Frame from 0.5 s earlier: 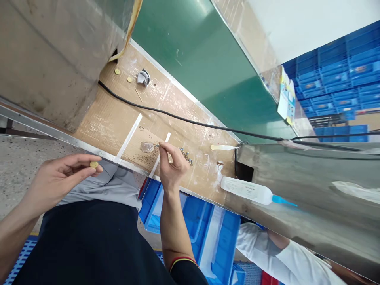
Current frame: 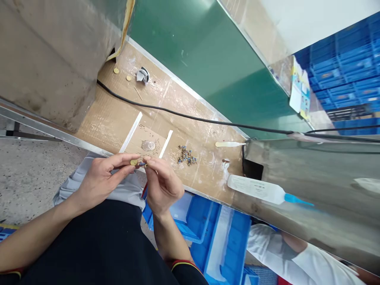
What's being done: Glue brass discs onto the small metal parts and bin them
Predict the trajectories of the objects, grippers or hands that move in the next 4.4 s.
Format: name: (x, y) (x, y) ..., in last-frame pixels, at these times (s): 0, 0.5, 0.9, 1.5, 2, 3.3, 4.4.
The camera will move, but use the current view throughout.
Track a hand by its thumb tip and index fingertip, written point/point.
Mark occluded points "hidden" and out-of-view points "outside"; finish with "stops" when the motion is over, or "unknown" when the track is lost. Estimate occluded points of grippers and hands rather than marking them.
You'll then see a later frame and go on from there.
small metal part: (142, 162) (144, 167) (137, 168) (135, 169) (133, 171) (148, 179) (175, 182)
brass disc: (134, 162) (133, 167) (134, 166) (133, 168) (132, 170) (145, 177) hidden
left hand: (138, 166)/(141, 156) (135, 166)/(136, 163) (135, 167)/(141, 163) (135, 168)/(141, 164) (132, 170)/(142, 165) (142, 177)/(151, 162) unknown
right hand: (147, 167)/(147, 163) (148, 168)/(147, 165) (143, 170)/(140, 167) (141, 171)/(138, 168) (142, 175)/(135, 171) (151, 176)/(151, 175) (176, 178)/(177, 179)

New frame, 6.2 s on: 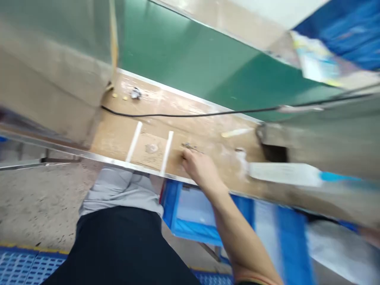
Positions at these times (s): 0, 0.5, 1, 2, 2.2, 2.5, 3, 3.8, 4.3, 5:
small metal part: hidden hidden hidden (192, 162) (192, 162) (185, 162) (161, 148) stops
brass disc: hidden hidden (130, 181) (137, 166) (136, 165) (136, 162) (137, 159) (134, 158) stops
right hand: (188, 160)/(185, 160) (189, 164)/(183, 163) (190, 161)/(186, 160) (194, 163)/(190, 164) (194, 164)/(191, 164) (187, 161)/(186, 159) (166, 148)/(161, 148) (164, 149)/(158, 149) (164, 147)/(159, 147) (166, 145)/(160, 144)

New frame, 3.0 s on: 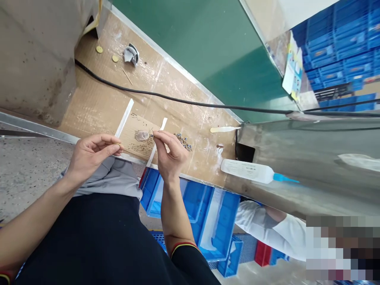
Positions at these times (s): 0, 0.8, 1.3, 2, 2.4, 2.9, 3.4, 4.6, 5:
small metal part: (151, 135) (149, 136) (149, 135) (151, 133) (146, 147) (134, 152) (133, 154) (142, 166) (150, 171)
brass disc: (121, 146) (117, 145) (117, 144) (116, 143) (126, 149) (129, 152) (129, 154) (141, 163) (149, 169)
left hand: (123, 145)/(120, 143) (123, 145)/(119, 144) (123, 145)/(119, 144) (122, 144)/(121, 140) (133, 152)/(132, 143) (134, 156)/(137, 147) (133, 158)/(137, 149) (136, 161)/(149, 155) (140, 165)/(157, 158)
right hand: (157, 137)/(150, 136) (155, 138)/(148, 136) (155, 135)/(149, 134) (157, 133)/(150, 131) (153, 150)/(151, 144) (139, 156)/(135, 151) (138, 159)/(135, 155) (145, 161)/(144, 160) (151, 165)/(151, 166)

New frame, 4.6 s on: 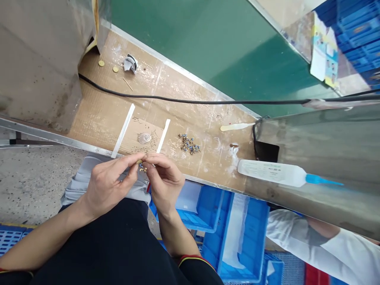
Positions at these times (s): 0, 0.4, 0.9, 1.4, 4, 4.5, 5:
small metal part: (142, 167) (150, 172) (155, 174) (187, 179) hidden hidden hidden
brass disc: (141, 164) (149, 170) (153, 173) hidden hidden hidden hidden
small metal part: hidden hidden hidden hidden (179, 148) (152, 139) (150, 139)
left hand: (136, 163)/(148, 156) (141, 167)/(156, 159) (158, 174)/(155, 159) (152, 174)/(146, 155) unknown
right hand: (146, 163)/(144, 161) (151, 166)/(151, 166) (156, 178)/(155, 174) (189, 176)/(187, 177) (181, 150)/(179, 148) (158, 141)/(155, 139) (156, 143)/(148, 139)

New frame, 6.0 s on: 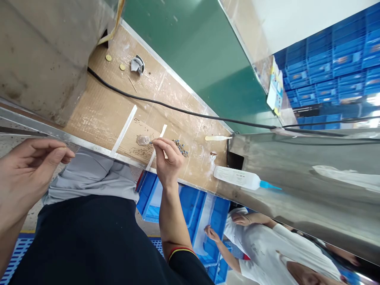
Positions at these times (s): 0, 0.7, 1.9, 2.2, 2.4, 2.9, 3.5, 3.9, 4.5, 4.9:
small metal part: (151, 142) (152, 138) (136, 162) (136, 163) (137, 162) (139, 166) (142, 171) (146, 179) (147, 172) (147, 169)
brass disc: hidden (65, 148) (131, 161) (132, 163) hidden hidden hidden (145, 173) (143, 169) (141, 168)
left hand: (68, 146)/(67, 146) (69, 148)/(69, 143) (132, 164)/(135, 157) (131, 164)/(141, 159) (132, 164)/(142, 158) (135, 167)/(142, 160) (138, 169)/(146, 167) (138, 171)/(150, 166) (140, 170)/(143, 170) (138, 169)/(142, 169)
right hand: (157, 144)/(150, 143) (158, 141)/(151, 138) (140, 166)/(140, 163) (141, 167)/(140, 164) (140, 168)/(141, 165) (140, 172)/(145, 170) (141, 180)/(146, 179) (152, 173)/(155, 169) (147, 174)/(148, 174) (148, 172)/(150, 168)

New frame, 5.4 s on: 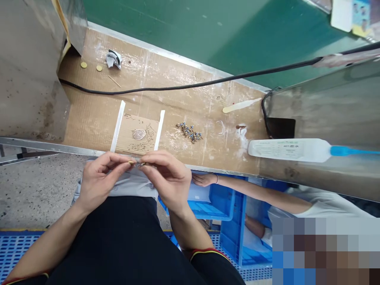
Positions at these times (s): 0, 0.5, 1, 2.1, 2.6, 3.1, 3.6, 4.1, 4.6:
small metal part: (141, 164) (152, 134) (145, 133) (145, 131) (145, 131) (148, 128) (131, 152) (131, 153) (130, 156)
brass disc: (131, 163) (122, 147) (122, 148) (122, 148) (123, 148) (122, 148) (129, 153) stops
left hand: (131, 163)/(130, 162) (126, 149)/(123, 143) (126, 151)/(124, 143) (125, 151)/(124, 144) (125, 150)/(124, 144) (125, 150)/(125, 144) (129, 156)/(132, 148) (129, 157)/(133, 149) (129, 160)/(136, 148)
right hand: (142, 163)/(141, 160) (157, 135)/(154, 133) (153, 136)/(144, 134) (152, 131)/(144, 132) (152, 131)/(144, 131) (156, 131)/(147, 128) (138, 156)/(132, 152) (139, 158)/(131, 153) (137, 163)/(129, 157)

